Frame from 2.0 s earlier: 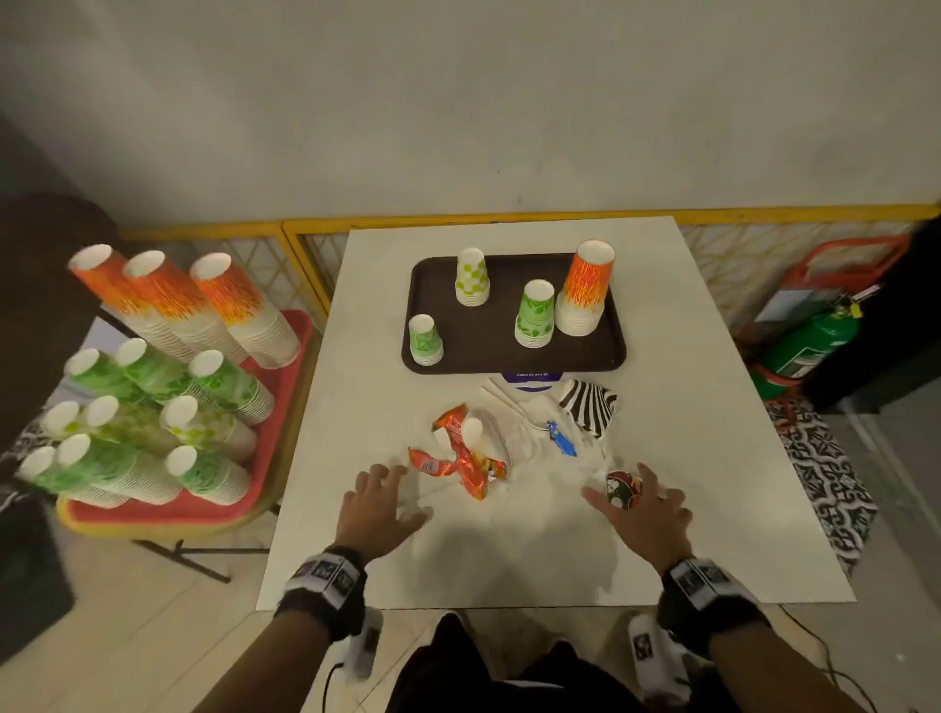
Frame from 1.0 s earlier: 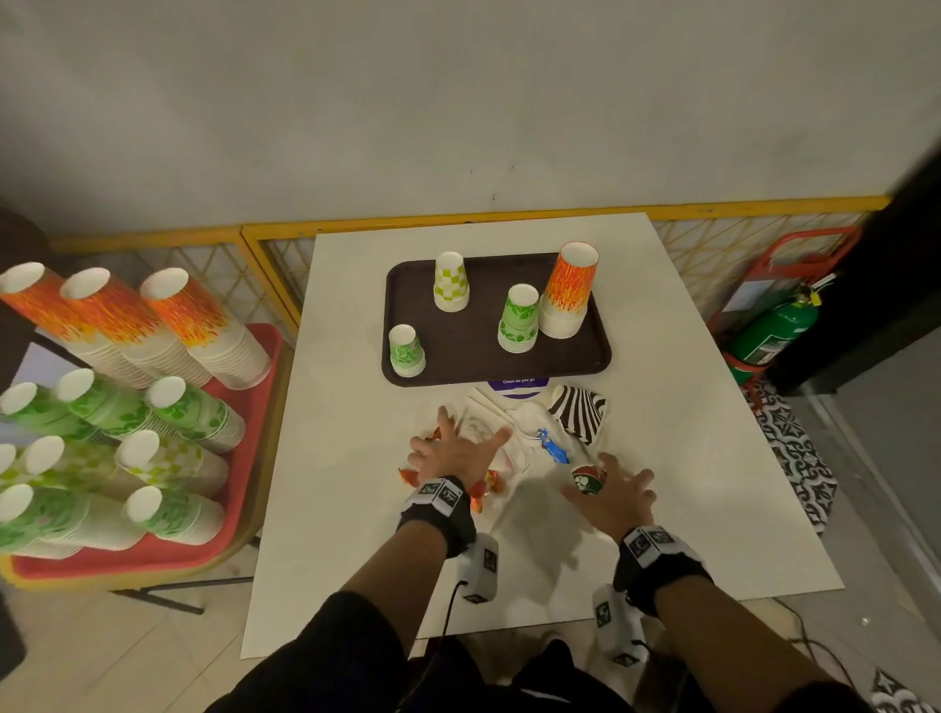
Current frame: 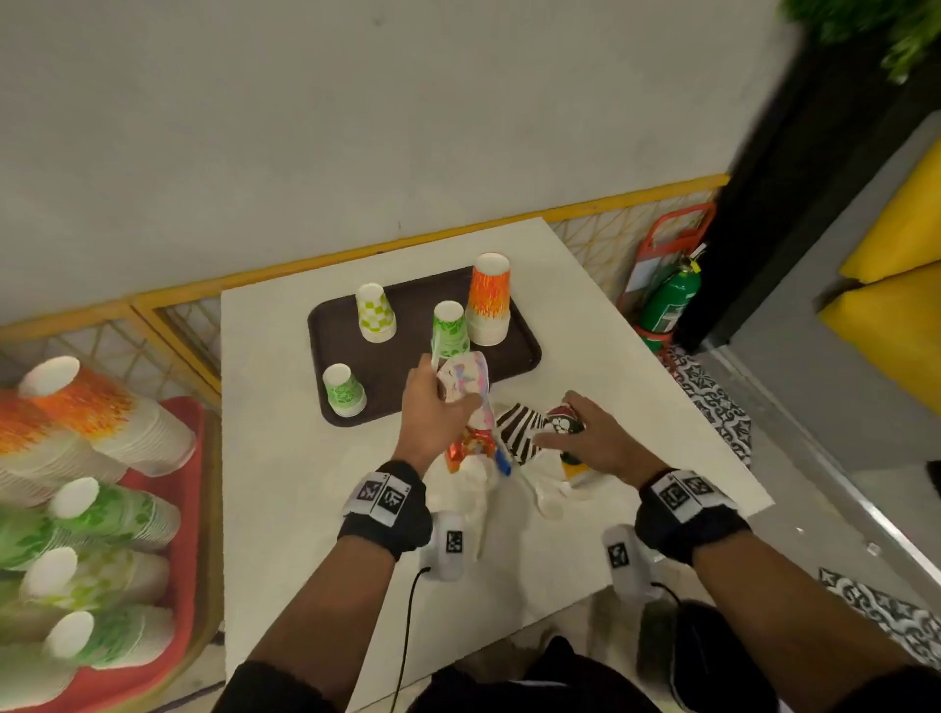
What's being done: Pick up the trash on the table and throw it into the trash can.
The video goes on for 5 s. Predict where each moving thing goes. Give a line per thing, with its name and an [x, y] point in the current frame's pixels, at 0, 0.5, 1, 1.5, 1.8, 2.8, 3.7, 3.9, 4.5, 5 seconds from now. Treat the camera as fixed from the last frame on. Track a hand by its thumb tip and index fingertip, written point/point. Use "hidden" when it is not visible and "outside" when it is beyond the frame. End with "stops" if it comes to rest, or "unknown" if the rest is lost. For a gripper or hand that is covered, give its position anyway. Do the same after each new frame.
orange wrapper bunched with crushed cup and straw: [468, 404] [796, 528] [767, 667] [728, 668] [743, 679] hidden hidden hidden hidden hidden
crushed red, green and black cup: [566, 437] [874, 613] outside hidden hidden hidden hidden hidden hidden hidden
crushed zebra-striped cup: [519, 431] [519, 431] [519, 431] [519, 431] [519, 431] [519, 431] [521, 437] [530, 419] [608, 376] [892, 547]
white napkin and cutlery with blue wrapper: [501, 462] [501, 462] [501, 462] [501, 462] [501, 462] [501, 462] [487, 444] [491, 448] [504, 362] [859, 535]
left hand: [480, 398]/[459, 366] [841, 541]/[832, 491] [808, 683]/[774, 632] [779, 671]/[748, 646] [772, 667]/[753, 660] unknown
right hand: [533, 438]/[555, 407] [925, 600]/[877, 582] outside [767, 686]/[755, 700] [777, 700]/[772, 708] unknown

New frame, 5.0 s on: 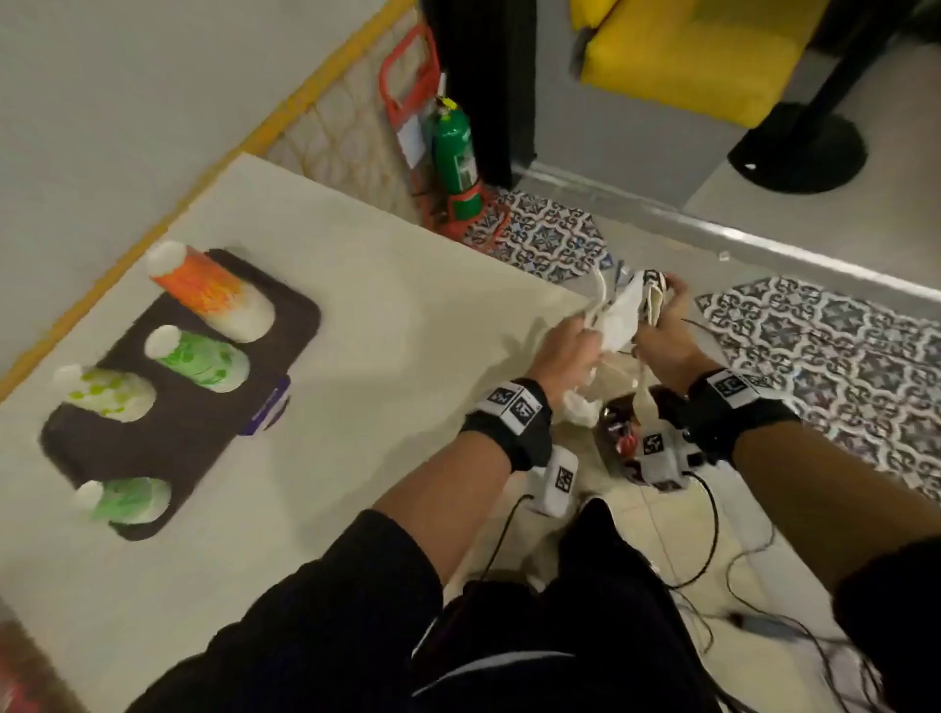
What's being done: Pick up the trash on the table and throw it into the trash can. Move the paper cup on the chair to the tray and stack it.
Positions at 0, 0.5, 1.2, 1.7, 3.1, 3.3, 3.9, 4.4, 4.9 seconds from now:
crushed zebra-striped cup: [651, 297] [725, 394] [684, 404] [670, 397] hidden hidden hidden hidden hidden
white napkin and cutlery with blue wrapper: [615, 312] [687, 376] [670, 397] [645, 386] hidden hidden hidden hidden hidden
stack of lime checkered cups: outside outside outside outside outside outside outside outside [124, 484]
left hand: [595, 344]/[600, 341] [662, 401]/[661, 402] [655, 425]/[646, 426] unknown
right hand: [613, 321]/[656, 288] [685, 423]/[717, 405] [674, 441]/[675, 442] unknown

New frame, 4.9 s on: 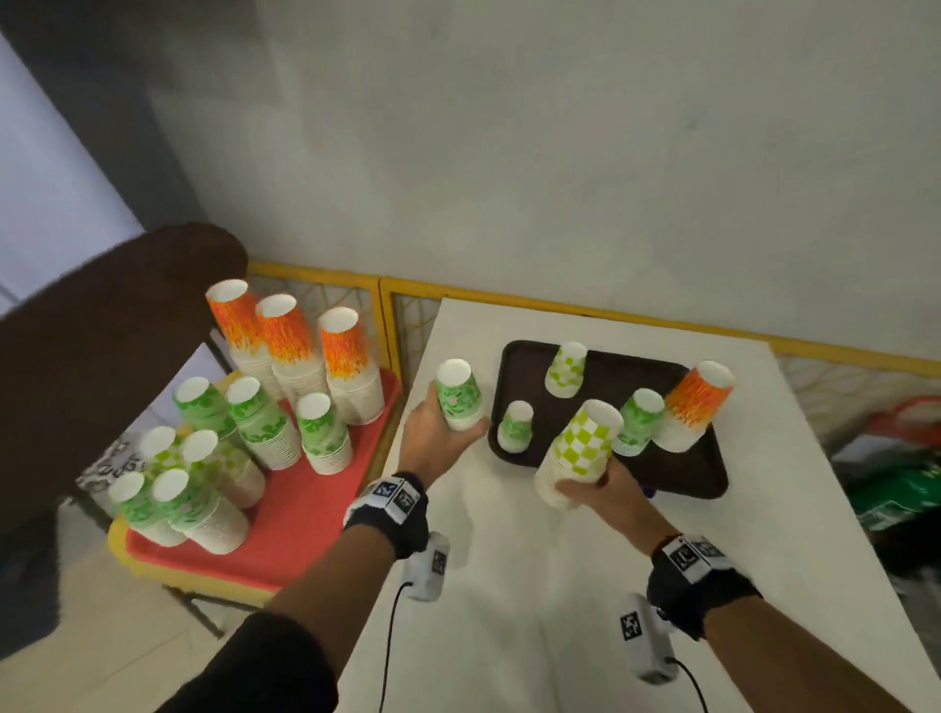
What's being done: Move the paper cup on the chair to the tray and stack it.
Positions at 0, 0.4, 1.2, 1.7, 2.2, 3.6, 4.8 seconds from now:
stack of small green cups: [459, 394] [520, 381] [521, 424] stops
stack of lime checkered cups: [579, 451] [637, 428] hidden hidden [567, 349] stops
stack of medium green leaf cups: [324, 432] [324, 432] [324, 432] [324, 432] [324, 432] [272, 506] [552, 324]
stack of orange flame cups: [350, 365] [350, 365] [350, 365] [350, 365] [350, 365] [306, 435] [674, 361]
left hand: [489, 423]/[457, 393] [547, 404]/[512, 380] unknown
right hand: [555, 489]/[567, 455] [610, 459]/[622, 432] unknown

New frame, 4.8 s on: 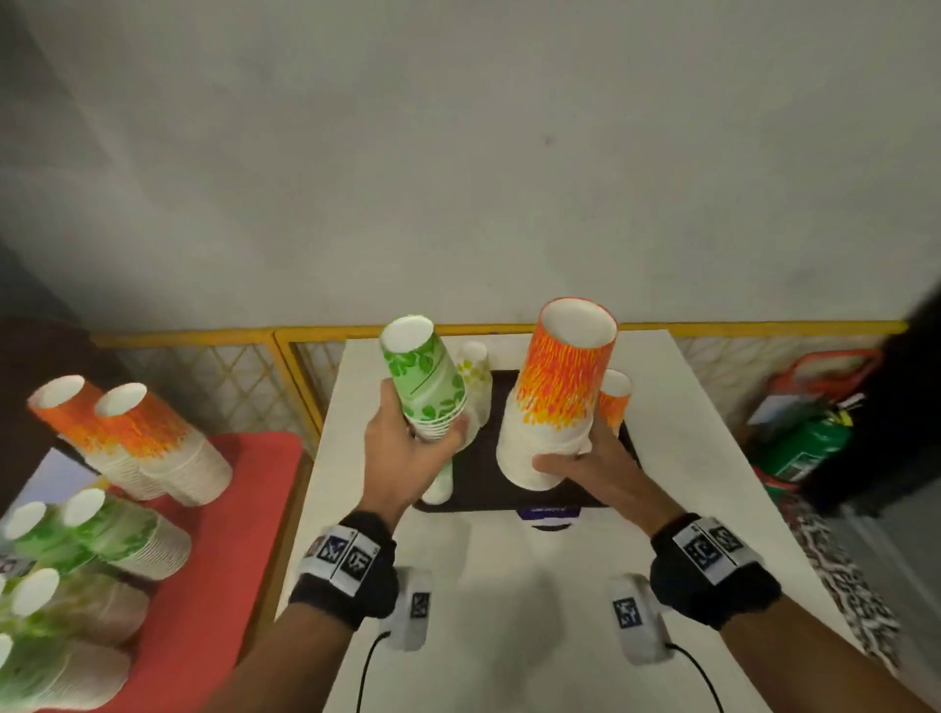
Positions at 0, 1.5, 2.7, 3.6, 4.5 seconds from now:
stack of medium green leaf cups: [423, 376] [553, 420] stops
stack of orange flame cups: [556, 391] hidden hidden hidden [628, 378]
stack of small green cups: [51, 672] [51, 672] [51, 672] [31, 672] [173, 573]
stack of lime checkered cups: [81, 606] [81, 606] [81, 606] [77, 596] [270, 557]

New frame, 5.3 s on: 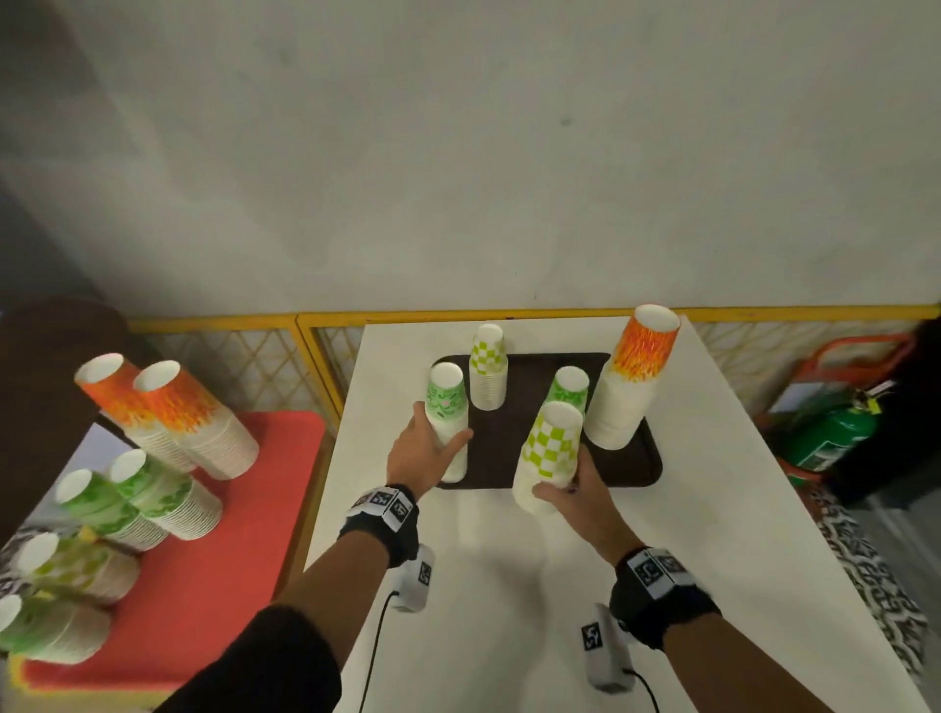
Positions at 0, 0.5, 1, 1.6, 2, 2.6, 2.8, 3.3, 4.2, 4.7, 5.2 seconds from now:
stack of lime checkered cups: [548, 454] hidden hidden hidden hidden [484, 325] stops
stack of medium green leaf cups: [166, 494] [166, 494] [166, 494] [166, 494] [166, 494] [166, 494] [166, 494] [165, 485] [132, 596] [140, 555] [420, 370]
stack of orange flame cups: [196, 419] [196, 419] [196, 419] [196, 419] [196, 419] [196, 419] [196, 419] [193, 415] [170, 496] [209, 465] [532, 472]

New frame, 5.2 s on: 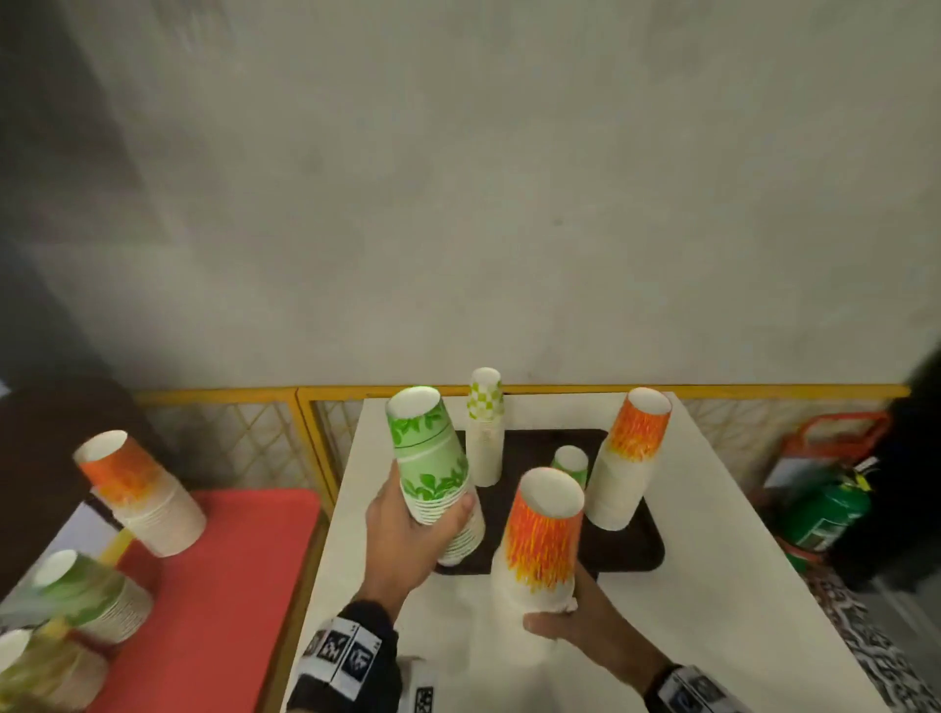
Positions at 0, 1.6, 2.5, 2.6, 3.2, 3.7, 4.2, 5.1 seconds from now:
stack of medium green leaf cups: [429, 454] [572, 455] stops
stack of orange flame cups: [538, 559] hidden [651, 389] stops
stack of small green cups: outside outside outside outside outside outside outside [404, 388]
stack of lime checkered cups: [47, 669] [47, 669] [47, 669] [47, 669] [47, 669] [42, 664] [47, 671] [553, 567]

